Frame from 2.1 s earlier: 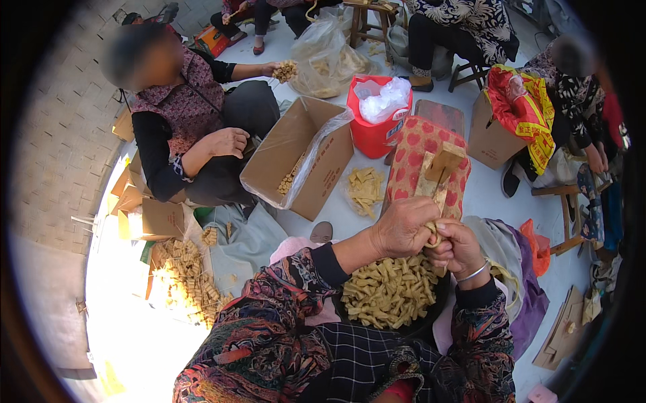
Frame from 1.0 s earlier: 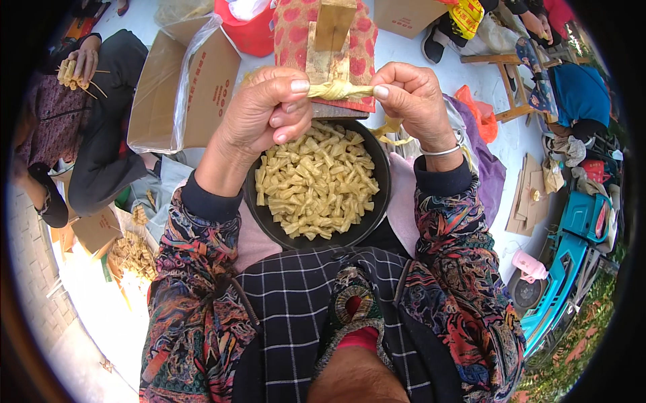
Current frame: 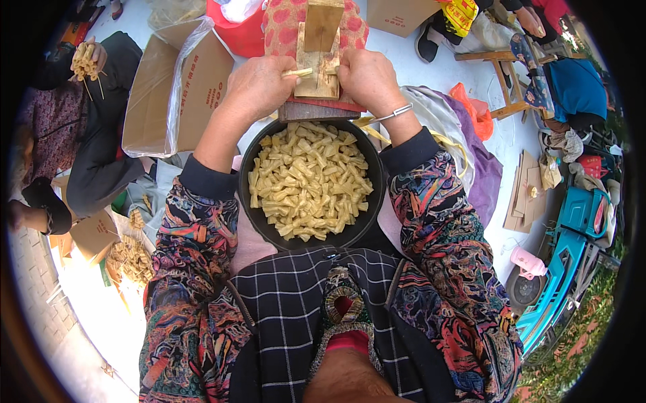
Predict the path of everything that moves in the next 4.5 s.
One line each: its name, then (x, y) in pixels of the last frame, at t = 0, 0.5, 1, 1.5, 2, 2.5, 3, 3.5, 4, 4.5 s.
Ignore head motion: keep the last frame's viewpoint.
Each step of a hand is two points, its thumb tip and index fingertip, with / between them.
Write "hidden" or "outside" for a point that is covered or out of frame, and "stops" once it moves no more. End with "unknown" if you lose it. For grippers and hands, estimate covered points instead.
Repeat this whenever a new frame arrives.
pale yellow tofu skin strip: (332, 71) (282, 93) (300, 79) (321, 106) (314, 92) (329, 93) (324, 94) (327, 112) (321, 105) (332, 116)
left hand: (300, 76)/(289, 69) (243, 40)/(263, 56) (319, 81)/(333, 61) (310, 95)/(311, 89) (298, 80)/(295, 80) (323, 96)/(308, 103) (296, 89)/(283, 113) (337, 124)/(321, 109) (330, 110)/(320, 98) (302, 106)/(273, 141)
right hand: (339, 65)/(350, 67) (298, 93)/(292, 116) (304, 99)/(314, 92) (326, 89)/(326, 112) (323, 100)/(315, 98) (333, 80)/(324, 87) (342, 95)/(341, 102) (336, 114)/(339, 110) (330, 116)/(331, 112) (352, 120)/(353, 118)

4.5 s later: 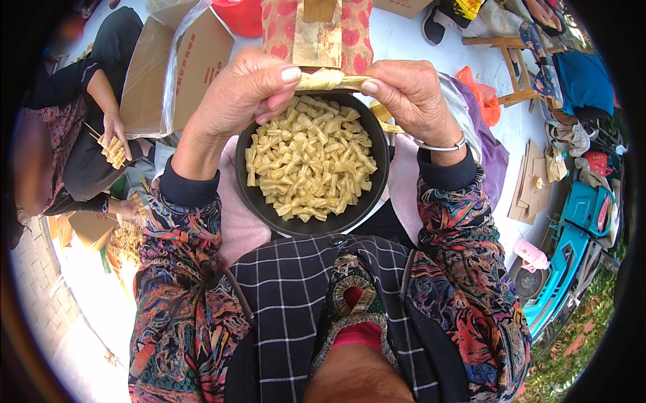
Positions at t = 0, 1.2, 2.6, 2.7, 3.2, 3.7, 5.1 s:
pale yellow tofu skin strip: (333, 81) (319, 32) (322, 81) (317, 73) (326, 58) (328, 49) (320, 24)
left hand: (298, 67)/(267, 108) (299, 36)/(292, 29) (304, 68)/(307, 61) (302, 63)/(308, 58) (317, 58)/(299, 57) (275, 41)/(264, 76) (305, 31)/(299, 24)
right hand: (356, 86)/(356, 85) (339, 35)/(344, 39) (324, 58)/(330, 85) (321, 65)/(330, 86) (333, 61)/(327, 65) (365, 48)/(361, 54) (340, 25)/(348, 31)

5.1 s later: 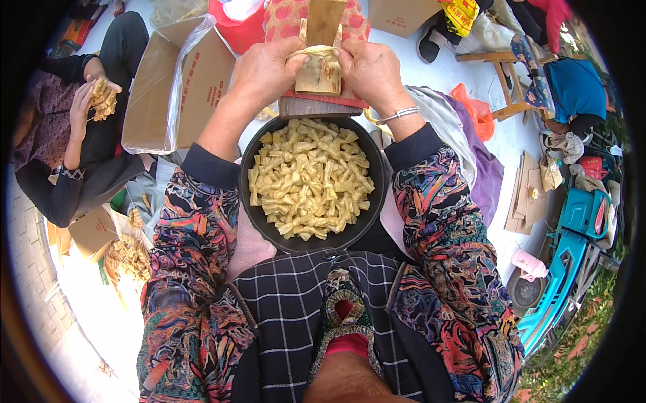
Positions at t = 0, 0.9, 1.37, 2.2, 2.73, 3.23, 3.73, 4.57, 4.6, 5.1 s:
pale yellow tofu skin strip: (320, 51) (308, 67) (322, 91) (318, 80) (323, 85) (326, 96) (343, 110) (318, 51) (318, 52) (328, 73)
left hand: (306, 58)/(301, 51) (285, 67)/(301, 34) (310, 88)/(316, 76) (313, 89)/(303, 88) (298, 81)/(300, 84) (304, 99)/(291, 113) (303, 104)/(270, 145) (308, 57)/(302, 48) (307, 57)/(301, 48) (332, 97)/(317, 83)
right hand: (338, 52)/(345, 57) (314, 78)/(299, 88) (326, 75)/(325, 99) (325, 74)/(318, 90) (341, 88)/(330, 95) (349, 97)/(347, 100) (373, 106)/(372, 106) (337, 49)/(336, 52) (336, 49)/(335, 51) (329, 62)/(332, 84)

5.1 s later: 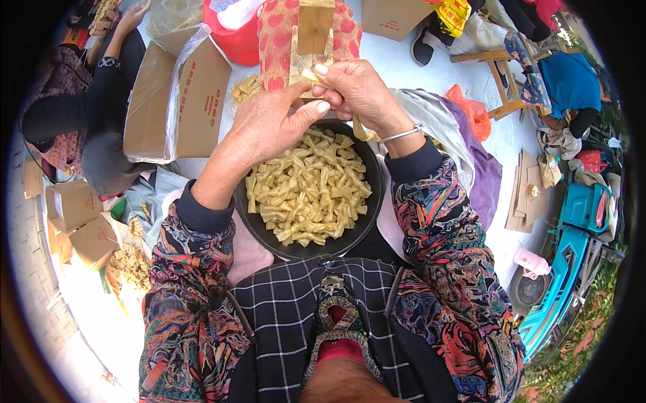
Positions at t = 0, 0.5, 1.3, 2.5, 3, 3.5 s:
pale yellow tofu skin strip: (317, 81) (258, 93) (309, 113) (314, 98) (320, 93) (309, 67)
left hand: (322, 105)/(307, 90) (154, 44)/(192, 41) (290, 100)/(299, 96) (288, 100)/(277, 119) (309, 103)/(298, 95) (296, 76)/(290, 69)
right hand: (318, 70)/(321, 91) (294, 93)/(282, 118) (309, 99)/(318, 115) (342, 93)/(345, 102) (335, 86)/(340, 93) (323, 63)/(330, 66)

